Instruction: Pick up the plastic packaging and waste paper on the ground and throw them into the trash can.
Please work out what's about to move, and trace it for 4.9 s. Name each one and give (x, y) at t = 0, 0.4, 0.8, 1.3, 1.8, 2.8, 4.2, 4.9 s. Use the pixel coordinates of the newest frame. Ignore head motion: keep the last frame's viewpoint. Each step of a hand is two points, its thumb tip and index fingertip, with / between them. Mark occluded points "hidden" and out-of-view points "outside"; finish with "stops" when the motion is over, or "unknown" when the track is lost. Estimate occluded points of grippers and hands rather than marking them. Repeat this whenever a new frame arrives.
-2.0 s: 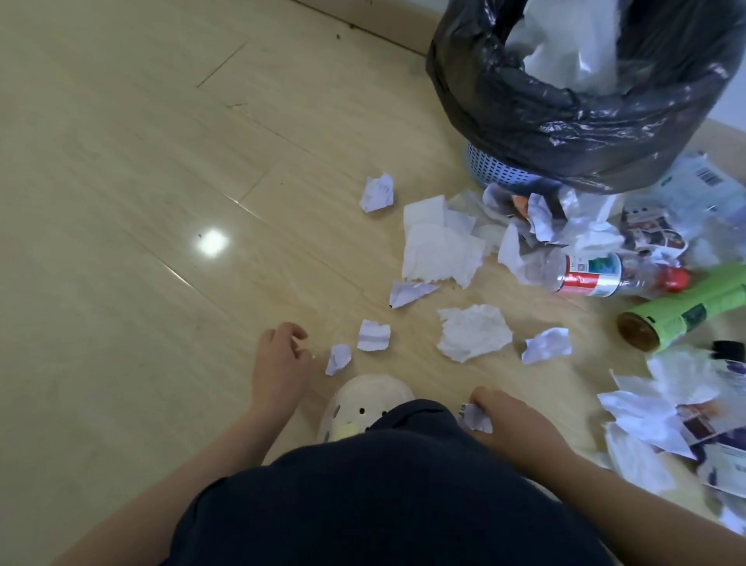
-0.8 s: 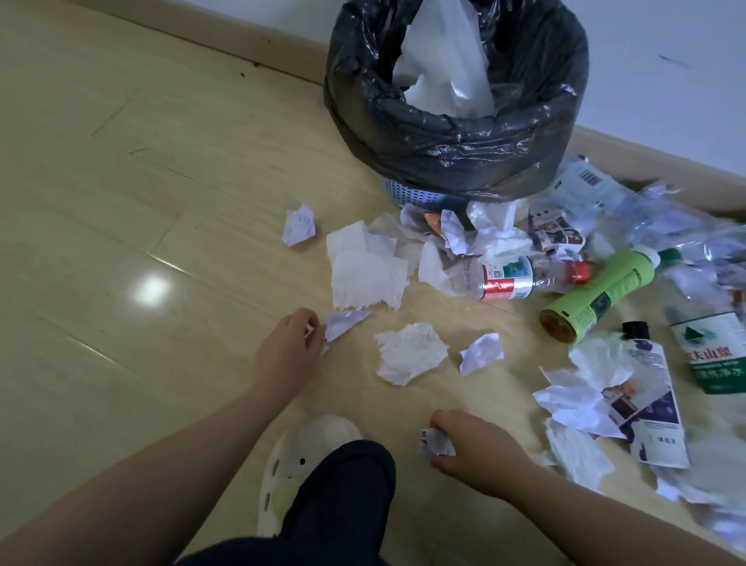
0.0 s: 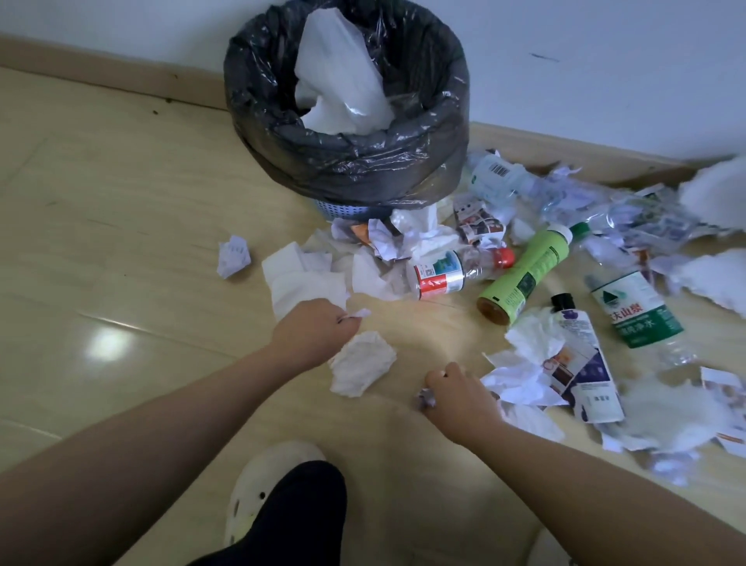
bunch of crumpled white paper: (427, 399) (496, 317) (502, 381) (516, 327) (500, 219) (377, 64) (381, 107) (381, 107)
pointed white paper scrap: (356, 315) (473, 246) (472, 331) (466, 297) hidden hidden hidden hidden
large crumpled white paper: (520, 380) (520, 380) (511, 383) (522, 329) (506, 217) (391, 67) (390, 106) (390, 106)
flat white tissue sheet: (303, 282) (303, 282) (303, 282) (303, 282) (303, 282) (303, 282) (303, 282) (322, 297)
left hand: (364, 306)/(326, 337) (445, 247)/(433, 260) (468, 326)/(465, 346) (470, 280)/(477, 290) (512, 169)/(531, 189) (373, 22)/(365, 27) (243, 247)/(241, 243) (302, 318)/(297, 315)
right hand: (421, 389)/(428, 382) (505, 319)/(497, 313) (521, 397)/(500, 353) (512, 289)/(523, 318) (524, 188)/(510, 200) (509, 150)/(484, 162) (405, 270)/(405, 278) (451, 305)/(449, 306)

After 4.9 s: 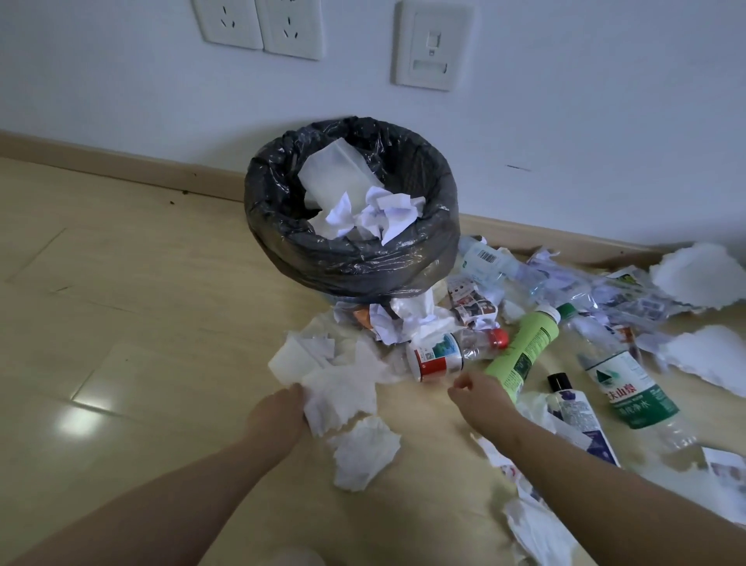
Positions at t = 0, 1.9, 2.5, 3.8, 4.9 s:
flat white tissue sheet: (326, 383) (434, 528) stops
crumpled white tissue: (422, 317) (331, 350) (297, 402) stops
wad of white paper scraps: hidden (419, 420) (424, 431) (434, 389) (442, 377)
left hand: (305, 402)/(300, 399) (367, 352)/(352, 357) (409, 432)/(416, 402) (403, 378)/(405, 358) (430, 381)/(429, 354)
right hand: (453, 388)/(451, 389) (462, 391)/(458, 393) (459, 412)/(440, 392) (449, 400)/(451, 391) (457, 376)/(445, 363)

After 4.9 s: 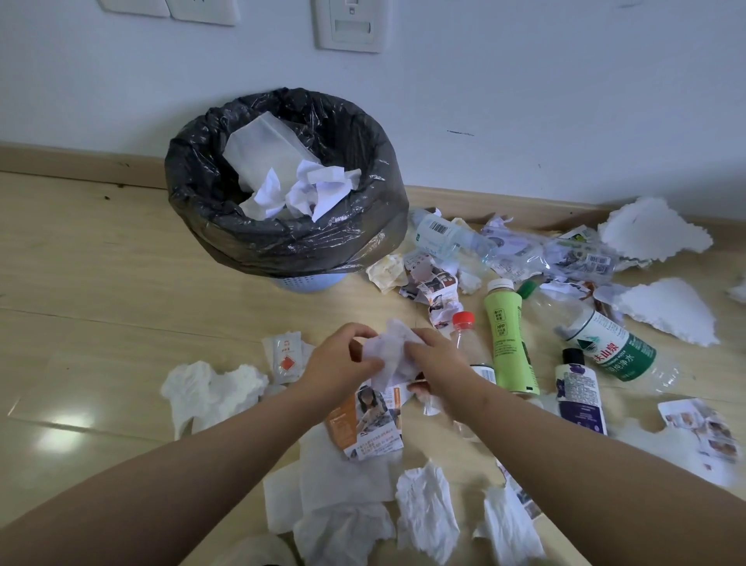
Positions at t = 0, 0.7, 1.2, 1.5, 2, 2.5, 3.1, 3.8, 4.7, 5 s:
wad of white paper scraps: (393, 352) (361, 224) (336, 157) (341, 164) stops
orange printed flyer: (366, 420) (366, 420) (366, 420) (366, 420) (366, 420) (362, 424) (360, 390) (424, 332) (523, 339) (541, 360)
crumpled printed leaflet: (436, 288) (436, 288) (436, 288) (436, 288) (436, 288) (436, 288) (436, 288) (436, 288) (448, 276) (465, 278)
left hand: (381, 357)/(379, 330) (351, 209)/(355, 196) (336, 169)/(325, 130) (323, 187)/(334, 146) (376, 349)/(392, 346) (339, 409)/(354, 382) (349, 365)/(352, 371) (352, 326)/(357, 323) (450, 295)/(448, 292) (458, 284)/(459, 271)
right hand: (409, 350)/(397, 338) (381, 214)/(369, 219) (375, 212)/(373, 205) (401, 274)/(400, 269) (400, 369)/(393, 368) (393, 418)/(392, 406) (391, 399)/(393, 371) (442, 335)/(448, 322) (541, 321)/(526, 313) (550, 335)/(535, 328)

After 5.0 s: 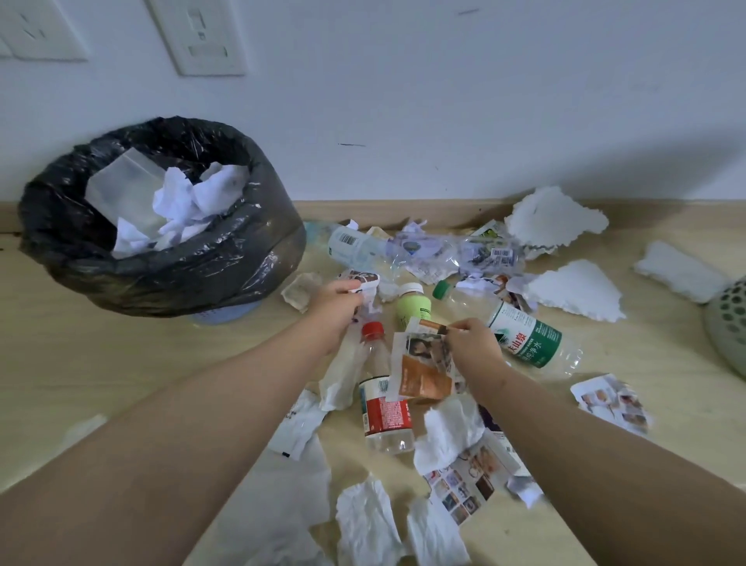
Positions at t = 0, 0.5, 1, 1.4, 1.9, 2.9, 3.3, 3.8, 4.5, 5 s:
orange printed flyer: (423, 365) (410, 247) (326, 306) (343, 315) (410, 344) (456, 435) (411, 424) (398, 425) (411, 399) (440, 412)
crumpled printed leaflet: (362, 289) (316, 297) (326, 283) (346, 290) (403, 309) (449, 385) (408, 384) (397, 387) (396, 370) (429, 392)
torn leaflet with photos: (612, 403) (612, 403) (612, 403) (612, 403) (612, 403) (532, 391) (484, 403) (470, 420) (444, 348) (429, 342)
left hand: (361, 295)/(364, 281) (327, 259)/(334, 254) (317, 232)/(326, 228) (348, 269)/(335, 258) (396, 313)/(399, 305) (442, 384)/(443, 378) (398, 385)/(400, 374) (389, 384)/(387, 371) (399, 357)/(407, 347) (451, 367)/(452, 358)
right hand: (456, 334)/(444, 329) (446, 228)/(431, 215) (333, 250)/(326, 252) (355, 282)/(354, 266) (418, 289)/(418, 296) (500, 441)/(487, 429) (495, 399)/(487, 386) (489, 419)/(479, 404) (471, 313)/(470, 314) (468, 369)/(458, 339)

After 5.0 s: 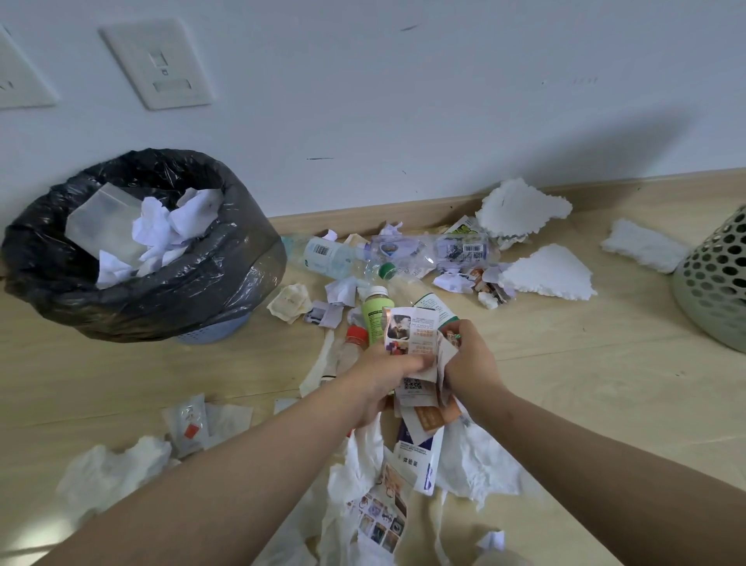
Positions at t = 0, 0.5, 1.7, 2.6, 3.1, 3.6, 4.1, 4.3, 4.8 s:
orange printed flyer: (427, 403) (427, 406) (344, 299) (217, 224) (198, 226) (216, 236) stops
crumpled printed leaflet: (415, 385) (409, 388) (307, 290) (178, 219) (163, 221) hidden hidden hidden hidden
torn leaflet with photos: (413, 338) (407, 344) (299, 251) (172, 211) (156, 217) (198, 239) stops
left hand: (433, 358)/(434, 350) (436, 365)/(433, 356) (310, 283)/(321, 264) (148, 261)/(151, 228) (152, 225)/(110, 201) (199, 271)/(212, 267) (270, 249)/(258, 194) (325, 295)/(345, 274) (329, 528)/(375, 480)
right hand: (450, 359)/(438, 332) (447, 366)/(428, 339) (357, 260)/(353, 238) (230, 269)/(224, 255) (302, 294)/(293, 291) (308, 302)/(303, 305) (332, 301)/(329, 306) (369, 307)/(365, 312) (444, 485)/(431, 428)

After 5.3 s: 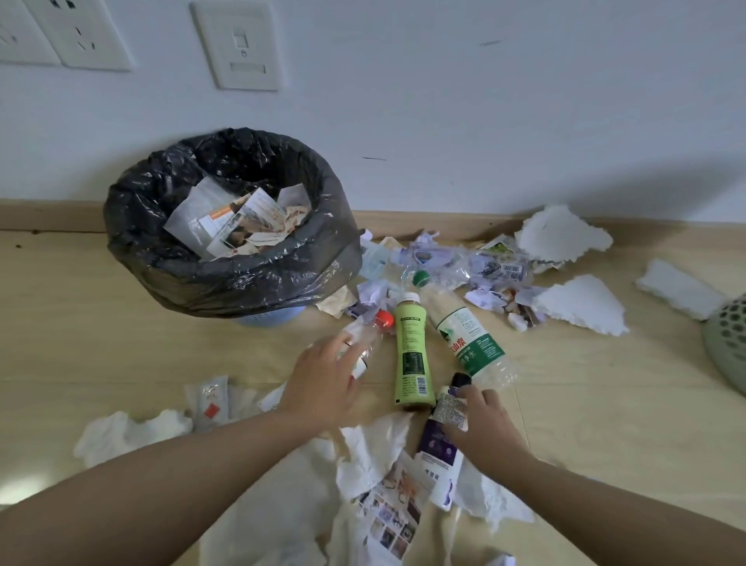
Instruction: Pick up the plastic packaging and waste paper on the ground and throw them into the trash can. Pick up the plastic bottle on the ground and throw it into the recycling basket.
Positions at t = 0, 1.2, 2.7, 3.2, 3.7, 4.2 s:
clear bottle with red cap: (359, 350) (531, 244) outside outside hidden hidden
white and purple bottle: (443, 439) (659, 307) outside outside hidden hidden
left hand: (352, 377)/(366, 350) (563, 248)/(513, 240) outside outside (528, 288)/(544, 280) (469, 521)/(483, 501)
right hand: (446, 418)/(453, 384) (596, 277)/(603, 271) outside outside (612, 213)/(614, 219) (520, 457)/(527, 434)

